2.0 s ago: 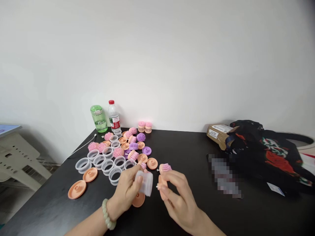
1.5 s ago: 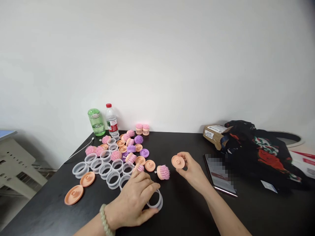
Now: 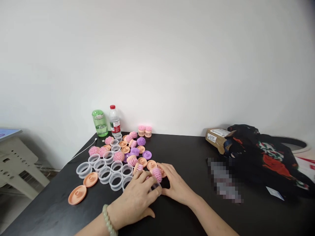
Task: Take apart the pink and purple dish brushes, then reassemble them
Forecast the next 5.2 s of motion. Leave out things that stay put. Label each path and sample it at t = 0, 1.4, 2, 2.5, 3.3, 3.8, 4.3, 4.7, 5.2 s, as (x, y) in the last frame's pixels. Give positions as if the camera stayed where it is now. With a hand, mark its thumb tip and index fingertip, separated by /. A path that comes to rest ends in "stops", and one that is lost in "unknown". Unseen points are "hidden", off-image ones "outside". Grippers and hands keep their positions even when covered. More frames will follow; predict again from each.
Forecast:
clear plastic cylinder: (155, 187) (126, 185) stops
peach round lid: (161, 170) (157, 164) stops
pink brush head: (156, 174) (150, 166) stops
pink brush head: (148, 129) (153, 134) (173, 172) (173, 177) (170, 178) (171, 180) (170, 179) (170, 179) (181, 167)
clear plastic cylinder: (148, 133) (151, 137) (166, 178) (167, 181) (161, 180) (163, 181) (163, 181) (163, 182) (157, 175)
peach round lid: (148, 135) (150, 139) (161, 180) hidden hidden hidden hidden hidden (156, 174)
left hand: (154, 218)/(162, 190) (165, 200)/(158, 201) (169, 196)/(164, 173) (167, 186)/(168, 181) (163, 183)/(164, 174) (162, 183)/(166, 177) (162, 183)/(165, 178) (162, 183)/(165, 175) (158, 178)/(160, 162)
right hand: (160, 190)/(155, 165) (151, 135)/(155, 131) (172, 177)/(170, 162) (167, 181)/(166, 177) (169, 191)/(166, 163) (167, 186)/(163, 170) (166, 184)/(162, 175) (167, 187)/(163, 169) (177, 171)/(178, 160)

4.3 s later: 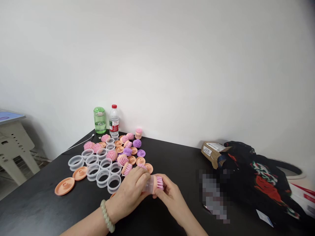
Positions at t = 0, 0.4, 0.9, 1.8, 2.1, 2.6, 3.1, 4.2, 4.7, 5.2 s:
pink brush head: (158, 184) (158, 184) (171, 174) hidden hidden (154, 179) stops
clear plastic cylinder: (150, 184) (149, 184) (144, 177) (150, 185) (150, 186) (147, 182) (146, 195) (128, 192) stops
peach round lid: hidden hidden (144, 176) (157, 184) (158, 187) (173, 171) (166, 181) (157, 177) stops
pink brush head: (138, 131) (138, 131) (138, 131) (138, 131) (138, 131) (138, 131) (138, 131) (138, 131) (138, 131) (154, 138)
clear plastic cylinder: (138, 135) (138, 135) (138, 135) (138, 135) (138, 135) (138, 135) (138, 135) (138, 135) (137, 135) (150, 140)
peach round lid: (138, 137) (138, 137) (138, 137) (138, 137) (138, 137) (138, 137) (138, 137) (138, 137) (137, 137) (147, 142)
left hand: (149, 187)/(153, 182) (149, 187)/(153, 179) (145, 181)/(150, 165) (156, 196)/(151, 180) (156, 195)/(148, 180) (148, 189)/(153, 175) (143, 199)/(152, 192) (166, 212)/(161, 202) unknown
right hand: (152, 188)/(151, 179) (153, 191)/(152, 173) (165, 177)/(168, 167) (155, 189)/(151, 177) (155, 197)/(154, 178) (171, 176)/(175, 166) (169, 189)/(171, 187) (160, 159)/(159, 154) (135, 133)/(136, 130) (150, 137)/(154, 133)

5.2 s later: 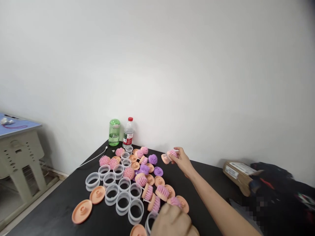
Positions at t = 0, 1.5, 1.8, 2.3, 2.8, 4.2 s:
pink brush head: (173, 154) (198, 219) (198, 219) (200, 221) (201, 222) (213, 216)
clear plastic cylinder: (168, 157) (186, 219) (185, 218) (187, 219) (186, 220) (188, 213)
peach round lid: (165, 159) (178, 220) (178, 219) (178, 220) (179, 221) (197, 215)
left hand: (190, 235)/(193, 233) (184, 222)/(186, 219) (182, 220)/(186, 216) (182, 221)/(188, 220) (187, 227)/(186, 220) (196, 229)/(188, 202)
right hand: (170, 153)/(172, 149) (197, 221)/(187, 209) (200, 227)/(185, 201) (196, 235)/(187, 205) (194, 234)/(189, 209) (207, 224)/(196, 196)

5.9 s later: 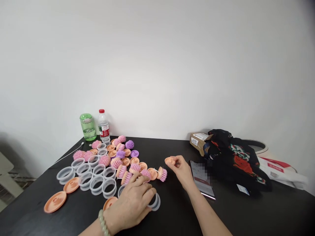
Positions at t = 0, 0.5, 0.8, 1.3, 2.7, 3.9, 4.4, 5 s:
pink brush head: (162, 174) (162, 174) (162, 174) (163, 171) (142, 170) stops
clear plastic cylinder: (154, 201) (149, 193) (150, 193) (151, 191) (135, 189) stops
peach round lid: (170, 161) (162, 166) (160, 164) (160, 164) (151, 174) (150, 173) hidden hidden
left hand: (150, 205)/(158, 194) (148, 195)/(154, 187) (150, 192)/(155, 188) (149, 189)/(154, 188) (134, 170)/(135, 170) (128, 164)/(128, 163) (131, 164)/(128, 164) (124, 162)/(125, 160)
right hand: (168, 162)/(172, 162) (167, 161)/(165, 164) (161, 176)/(160, 166) (163, 177)/(158, 164) (151, 177)/(150, 165) (147, 193)/(142, 175) (147, 194)/(142, 176) (149, 194)/(144, 170)

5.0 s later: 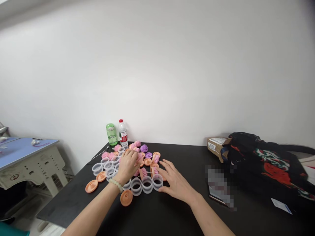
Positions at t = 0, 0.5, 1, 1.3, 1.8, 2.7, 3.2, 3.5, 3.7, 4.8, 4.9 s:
pink brush head: (143, 173) (143, 173) (143, 173) (143, 173) (146, 164) (145, 165) (145, 165) (145, 164) (146, 167) (153, 163) (153, 163)
clear plastic cylinder: (136, 187) (136, 187) (136, 187) (138, 177) (136, 170) (136, 174) (136, 174) hidden hidden hidden hidden
pink brush head: (155, 170) (155, 170) (155, 170) (155, 165) (153, 160) (152, 161) (152, 161) (152, 161) (152, 161) (165, 159) (166, 159)
clear plastic cylinder: (147, 185) (147, 185) (147, 185) (146, 183) (145, 173) (144, 177) (144, 177) (144, 177) (144, 177) (147, 178) (148, 178)
left hand: (138, 160)/(139, 158) (128, 173)/(127, 163) (138, 205)/(138, 173) (136, 187)/(140, 166) (129, 181)/(131, 164) (120, 164)/(119, 158) (143, 164)/(146, 162) (142, 164)/(145, 163) (143, 163)/(145, 162) (155, 189)/(151, 169) (152, 192)/(150, 175)
right hand: (159, 190)/(155, 168) (161, 191)/(156, 168) (156, 199)/(152, 169) (150, 192)/(152, 163) (148, 177)/(151, 156) (167, 162)/(168, 157) (167, 166)/(167, 163) (166, 163)/(166, 159) (163, 162)/(164, 157) (165, 158)/(166, 153) (167, 156)/(168, 153)

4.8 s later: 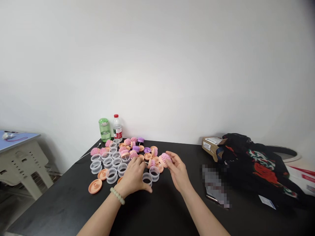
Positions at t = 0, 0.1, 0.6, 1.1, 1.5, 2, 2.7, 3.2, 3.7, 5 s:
pink brush head: (164, 159) (166, 159) (160, 163) (156, 167) (158, 166) (157, 168) (159, 166) (159, 166) (160, 166) (141, 157)
clear plastic cylinder: (147, 180) (147, 181) (149, 170) (149, 169) (148, 168) (145, 169) (150, 165) (150, 166) (150, 166) (141, 165)
left hand: (154, 191)/(149, 170) (150, 194)/(148, 175) (151, 175)/(152, 167) (158, 178)/(150, 166) (155, 173)/(154, 164) (152, 171)/(152, 165) (149, 162)/(152, 161) (152, 165)/(152, 163) (152, 166)/(153, 163) (148, 164)/(142, 153)
right hand: (166, 159)/(166, 153) (168, 157)/(167, 153) (163, 162)/(161, 157) (157, 168)/(157, 160) (157, 170)/(159, 158) (156, 173)/(156, 160) (158, 165)/(158, 160) (158, 165)/(158, 160) (158, 164)/(158, 159) (164, 168)/(162, 161)

